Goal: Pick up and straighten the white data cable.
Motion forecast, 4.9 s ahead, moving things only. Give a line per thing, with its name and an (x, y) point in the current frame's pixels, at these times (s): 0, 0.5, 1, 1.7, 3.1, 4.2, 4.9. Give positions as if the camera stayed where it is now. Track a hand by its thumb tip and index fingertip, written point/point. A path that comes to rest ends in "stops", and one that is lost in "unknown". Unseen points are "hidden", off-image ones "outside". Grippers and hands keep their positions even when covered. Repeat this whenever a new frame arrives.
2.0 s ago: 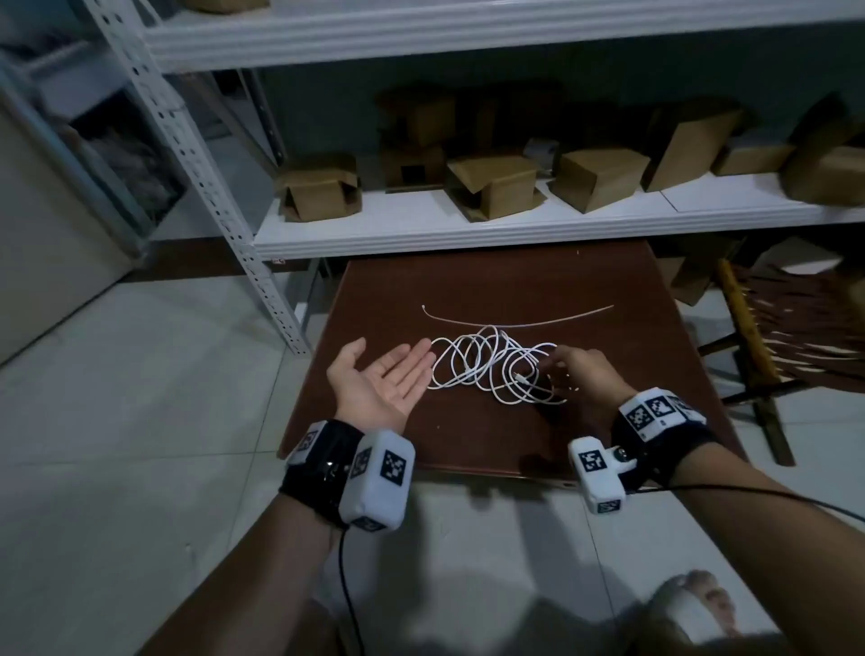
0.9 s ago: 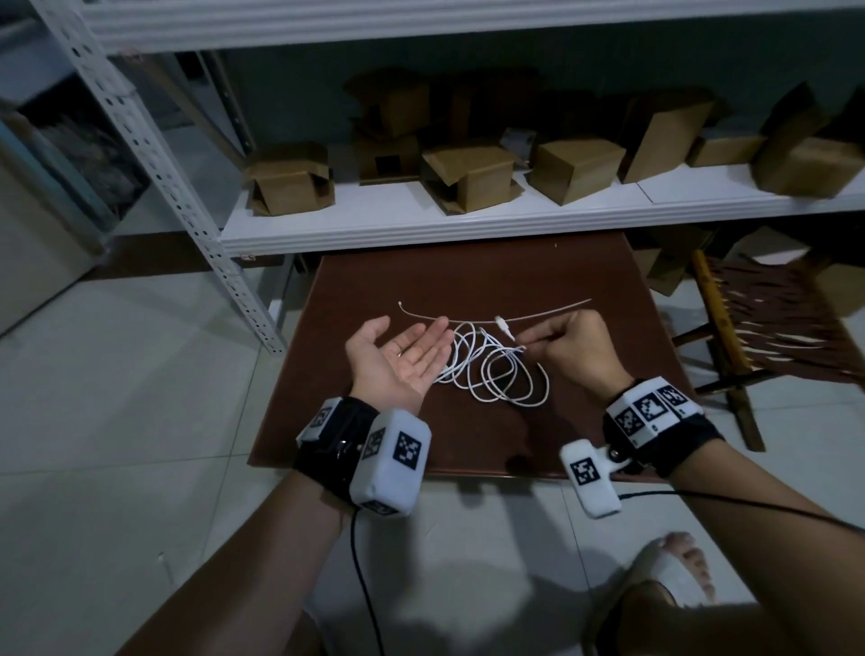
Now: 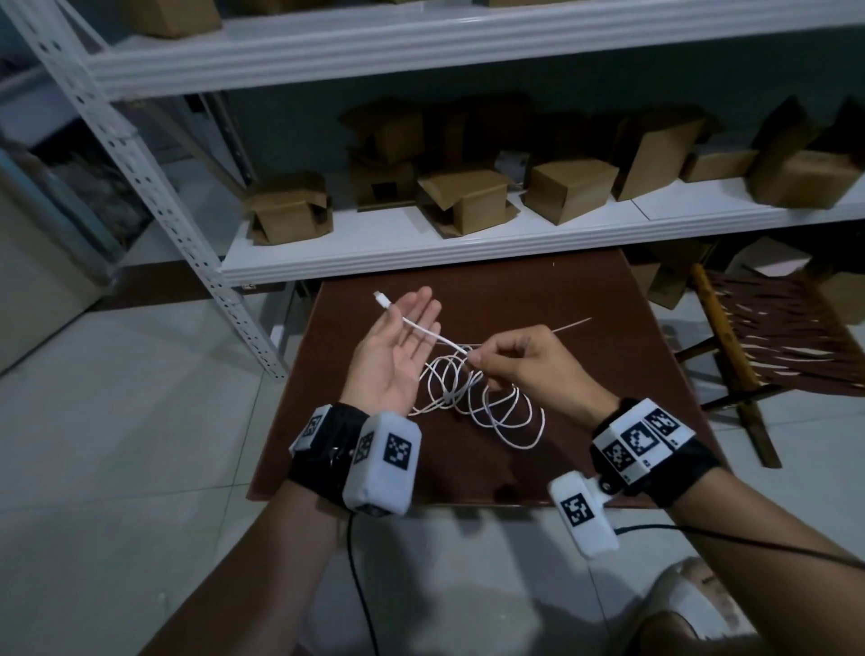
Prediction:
white data cable: (470, 384) (460, 395) (457, 399) (468, 378) (474, 379) (476, 369) (461, 366)
left hand: (399, 312)/(418, 299) (407, 306)/(440, 300) (410, 303)/(459, 305) (391, 308)/(411, 280) (433, 332)/(462, 317) (456, 321)/(472, 311) (421, 299)/(434, 303)
right hand: (469, 355)/(475, 372) (438, 369)/(447, 382) (435, 379)/(437, 384) (493, 332)/(487, 350) (484, 351)/(485, 330) (482, 334)/(495, 329) (478, 338)/(484, 347)

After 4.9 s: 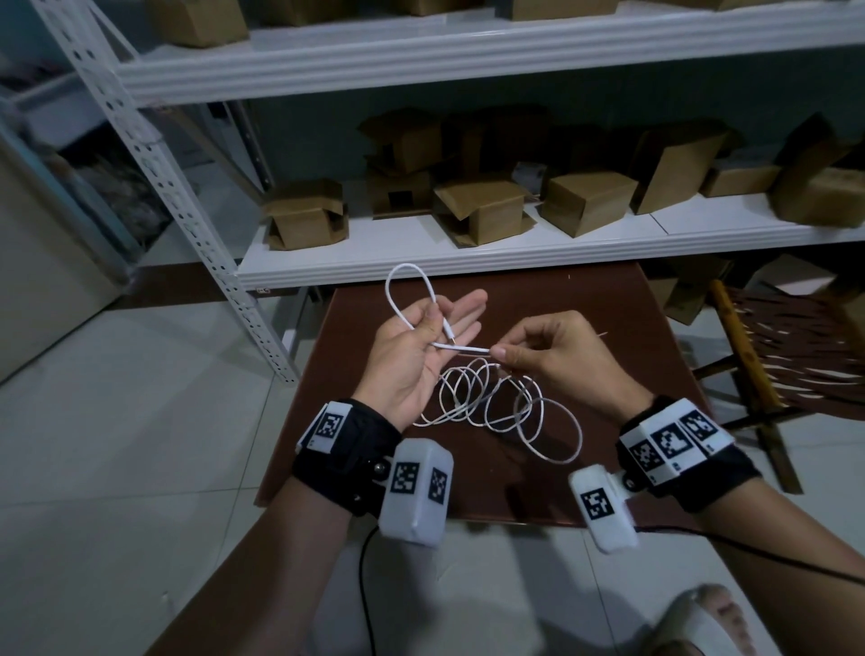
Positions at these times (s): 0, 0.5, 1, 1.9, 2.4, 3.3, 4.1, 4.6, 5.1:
white data cable: (476, 379) (477, 378) (485, 380) (493, 377) (474, 377) (461, 381) (468, 374) stops
left hand: (437, 310)/(450, 315) (460, 337)/(478, 338) (498, 366)/(497, 367) (449, 312)/(480, 317) (412, 300)/(440, 298) (400, 286)/(416, 302) (409, 309)/(427, 326) (439, 305)/(452, 325) (441, 307)/(455, 332)
right hand: (494, 351)/(500, 361) (509, 339)/(511, 350) (502, 362)/(499, 338) (507, 336)/(509, 334) (486, 344)/(487, 348) (501, 358)/(521, 383) (491, 342)/(491, 323) (492, 331)/(496, 304) (482, 347)/(480, 317)

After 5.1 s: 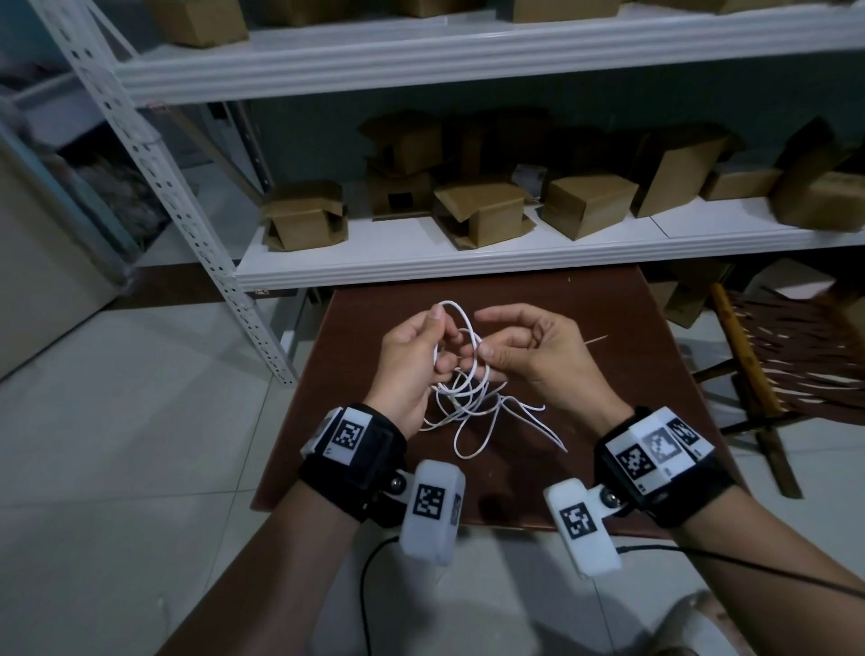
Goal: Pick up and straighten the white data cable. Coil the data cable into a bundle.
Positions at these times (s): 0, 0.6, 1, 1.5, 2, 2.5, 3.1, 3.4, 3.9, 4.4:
white data cable: (470, 383) (475, 387) (480, 372) (482, 363) (467, 370) (473, 364) (480, 372) (481, 371) (486, 376) (490, 383)
left hand: (440, 310)/(454, 336) (456, 324)/(470, 352) (438, 302)/(480, 321) (439, 316)/(463, 320) (412, 304)/(419, 301) (421, 303)/(439, 318) (435, 306)/(450, 332) (441, 308)/(449, 327) (445, 317)/(441, 337) (459, 326)/(453, 347)
right hand: (481, 350)/(480, 320) (482, 350)/(481, 321) (499, 330)/(511, 302) (506, 324)/(517, 300) (485, 352)/(489, 324) (503, 340)/(497, 323) (505, 331)/(506, 308) (507, 329)/(509, 304) (501, 336)/(511, 305) (510, 346)/(504, 314)

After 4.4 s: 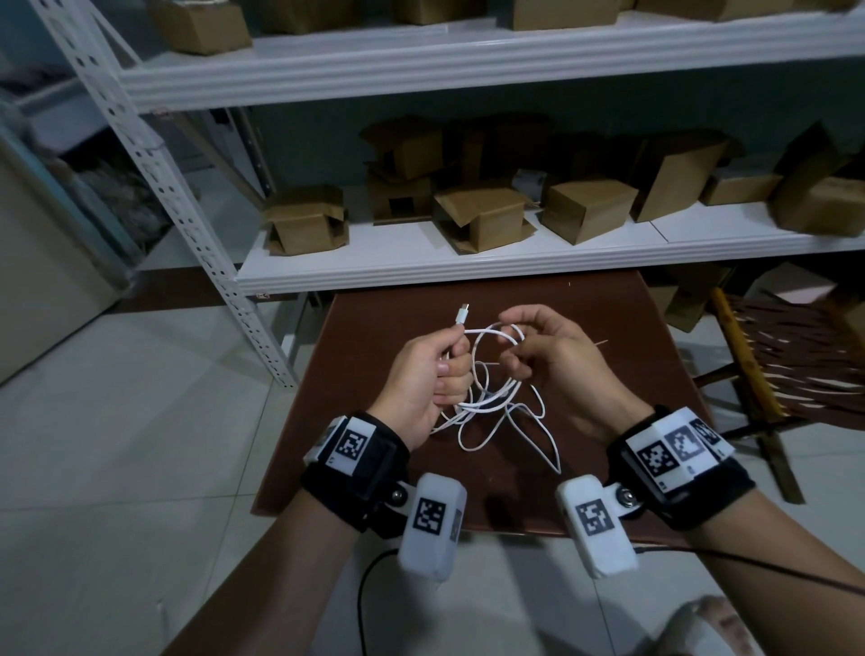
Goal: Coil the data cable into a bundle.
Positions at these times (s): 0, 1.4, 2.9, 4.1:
left hand: (460, 331)/(455, 352) (449, 317)/(453, 343) (439, 319)/(448, 342) (432, 325)/(438, 347)
right hand: (511, 350)/(505, 319) (506, 319)/(498, 300) (490, 361)/(494, 296) (497, 347)/(517, 314)

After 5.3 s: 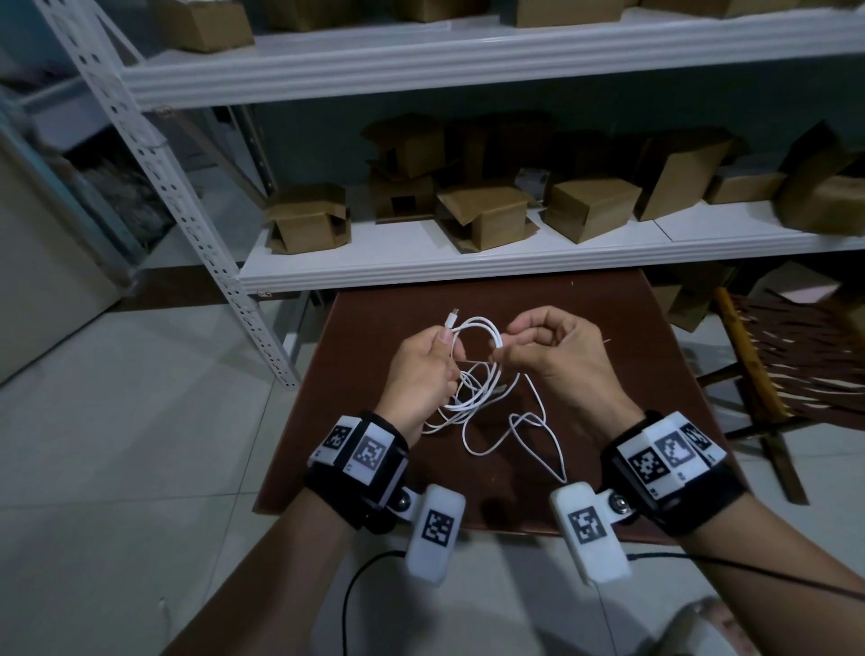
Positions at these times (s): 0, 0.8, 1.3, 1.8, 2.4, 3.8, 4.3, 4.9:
left hand: (444, 330)/(462, 359) (423, 323)/(443, 342) (433, 328)/(447, 352) (431, 318)/(443, 335) (424, 315)/(430, 332) (448, 320)/(450, 343) (450, 324)/(454, 347) (452, 327)/(464, 351)
right hand: (494, 361)/(509, 332) (488, 347)/(500, 324) (491, 346)/(510, 322) (494, 322)/(482, 343) (502, 320)/(483, 340) (508, 316)/(514, 291) (504, 333)/(508, 303) (502, 331)/(510, 312)

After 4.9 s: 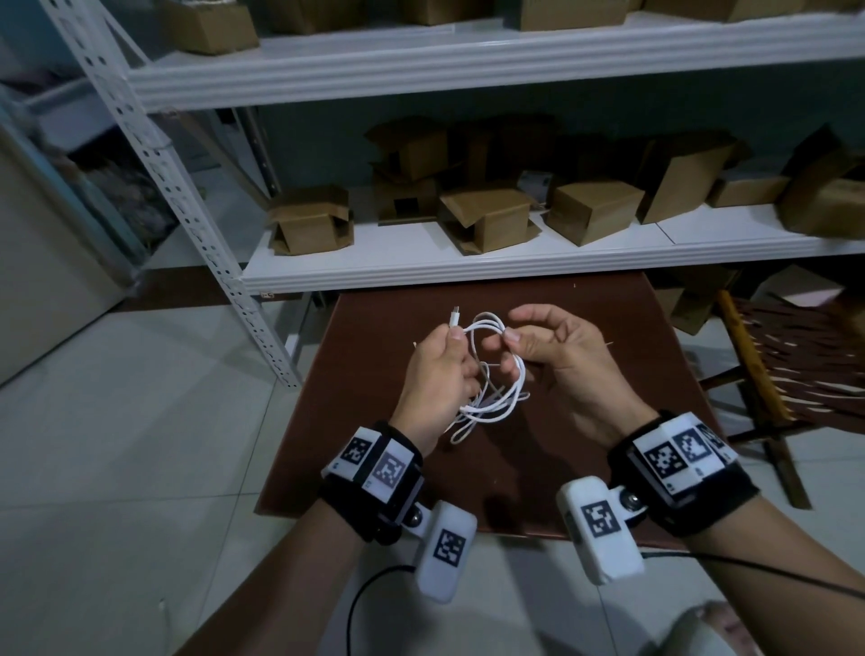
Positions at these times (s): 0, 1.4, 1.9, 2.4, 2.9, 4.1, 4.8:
white data cable: (492, 375) (487, 382) (490, 390) (491, 391) (489, 392) (462, 364) (481, 376)
left hand: (455, 329)/(467, 354) (444, 349)/(453, 341) (448, 347)/(460, 353) (470, 349)/(489, 351) (451, 323)/(455, 356) (387, 305)/(406, 334) (435, 315)/(442, 348)
right hand: (505, 334)/(513, 315) (492, 350)/(504, 332) (495, 349)/(508, 327) (510, 331)/(526, 311) (510, 331)/(529, 312) (524, 330)/(527, 320) (518, 327)/(517, 297)

